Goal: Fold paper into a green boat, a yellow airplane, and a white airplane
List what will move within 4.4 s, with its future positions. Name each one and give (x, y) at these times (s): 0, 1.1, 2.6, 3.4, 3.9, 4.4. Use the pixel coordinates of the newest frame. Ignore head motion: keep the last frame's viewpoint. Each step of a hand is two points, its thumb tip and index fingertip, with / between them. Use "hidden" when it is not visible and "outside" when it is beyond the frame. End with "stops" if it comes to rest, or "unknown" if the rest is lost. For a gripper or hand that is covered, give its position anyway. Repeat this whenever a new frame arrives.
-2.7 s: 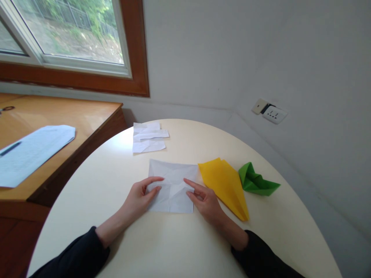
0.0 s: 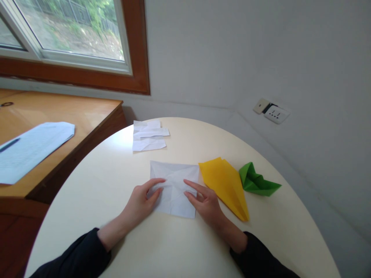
left hand: (161, 188)/(165, 182) (160, 189)/(165, 185) (163, 193)/(168, 190) (163, 188)/(164, 188) (160, 185)/(162, 186) (161, 183)/(158, 176)
right hand: (186, 193)/(182, 181) (188, 190)/(184, 189) (186, 190)/(183, 179) (189, 186)/(185, 185) (192, 184)/(188, 182) (187, 187)/(185, 180)

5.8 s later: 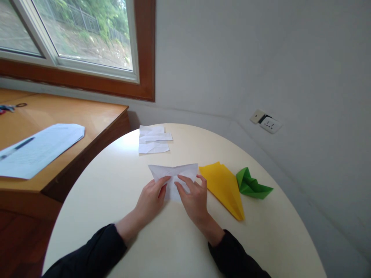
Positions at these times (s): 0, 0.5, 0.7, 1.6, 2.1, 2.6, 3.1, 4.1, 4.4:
left hand: (163, 185)/(170, 179) (163, 184)/(169, 177) (163, 186)/(170, 178) (164, 191)/(173, 175) (162, 193)/(177, 174) (159, 189)/(171, 179) (158, 194)/(173, 177) (162, 192)/(175, 183) (168, 200)/(179, 182)
right hand: (178, 181)/(177, 177) (181, 182)/(174, 178) (180, 184)/(173, 177) (179, 187)/(174, 175) (182, 188)/(176, 175) (184, 186)/(174, 175) (183, 187)/(177, 170) stops

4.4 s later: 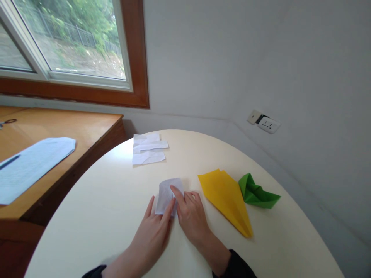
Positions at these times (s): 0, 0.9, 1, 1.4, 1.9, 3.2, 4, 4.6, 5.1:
white square origami paper: (169, 195) (172, 198) (172, 198) (172, 199) (172, 201) (173, 201) (173, 202) (174, 204) (175, 205)
left hand: (164, 219)/(176, 198) (168, 224)/(178, 207) (168, 224)/(177, 207) (168, 223)/(177, 205) (167, 221)/(176, 204) (167, 222)/(177, 206) (165, 220)/(176, 213) (164, 214)/(172, 199) (165, 217)/(174, 204)
right hand: (179, 199)/(171, 187) (176, 223)/(167, 203) (176, 223)/(167, 204) (176, 222)/(172, 203) (180, 221)/(178, 202) (179, 221)/(174, 211) (180, 223)/(173, 217) (180, 223)/(175, 222) (184, 222)/(176, 220)

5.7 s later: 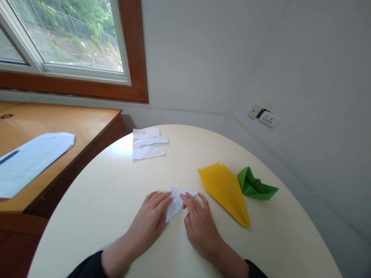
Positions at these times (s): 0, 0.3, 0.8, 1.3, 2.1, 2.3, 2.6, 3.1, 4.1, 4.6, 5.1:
white square origami paper: (176, 202) (175, 206) (175, 208) (175, 209) (176, 213) (176, 214) (176, 215) (176, 215) (176, 204) stops
left hand: (163, 207)/(175, 200) (161, 206)/(173, 199) (162, 208)/(170, 209) (161, 207)/(169, 207) (166, 205)/(173, 206) (167, 205)/(171, 208) (167, 205)/(171, 209) (163, 215)/(174, 217) (168, 214)/(176, 210) (169, 213)/(176, 213) (160, 208)/(173, 208)
right hand: (191, 215)/(179, 205) (190, 216)/(177, 202) (188, 214)/(177, 204) (185, 212)/(176, 204) (188, 212)/(178, 198) (186, 212)/(177, 197) (186, 213)/(176, 200) (185, 213)/(174, 206) (182, 209)/(177, 211) (183, 212)/(179, 216) (183, 217)/(180, 222)

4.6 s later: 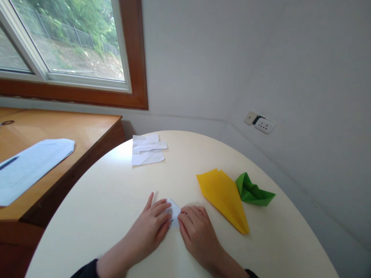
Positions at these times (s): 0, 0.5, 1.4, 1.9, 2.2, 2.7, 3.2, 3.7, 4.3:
white square origami paper: (174, 212) (174, 214) (174, 216) (174, 217) (175, 219) (175, 221) (175, 221) (175, 221) (181, 233)
left hand: (168, 220)/(175, 220) (159, 215)/(172, 215) (159, 214)/(166, 217) (159, 212)/(165, 216) (160, 212)/(167, 215) (160, 212)/(164, 217) (163, 215)/(168, 220) stops
right hand: (182, 219)/(178, 223) (182, 224)/(179, 229) (181, 223)/(176, 226) (181, 222)/(176, 226) (183, 220)/(178, 223) (184, 221)/(177, 223) (181, 215)/(181, 219) (173, 222)/(176, 217) (175, 220)/(170, 221)

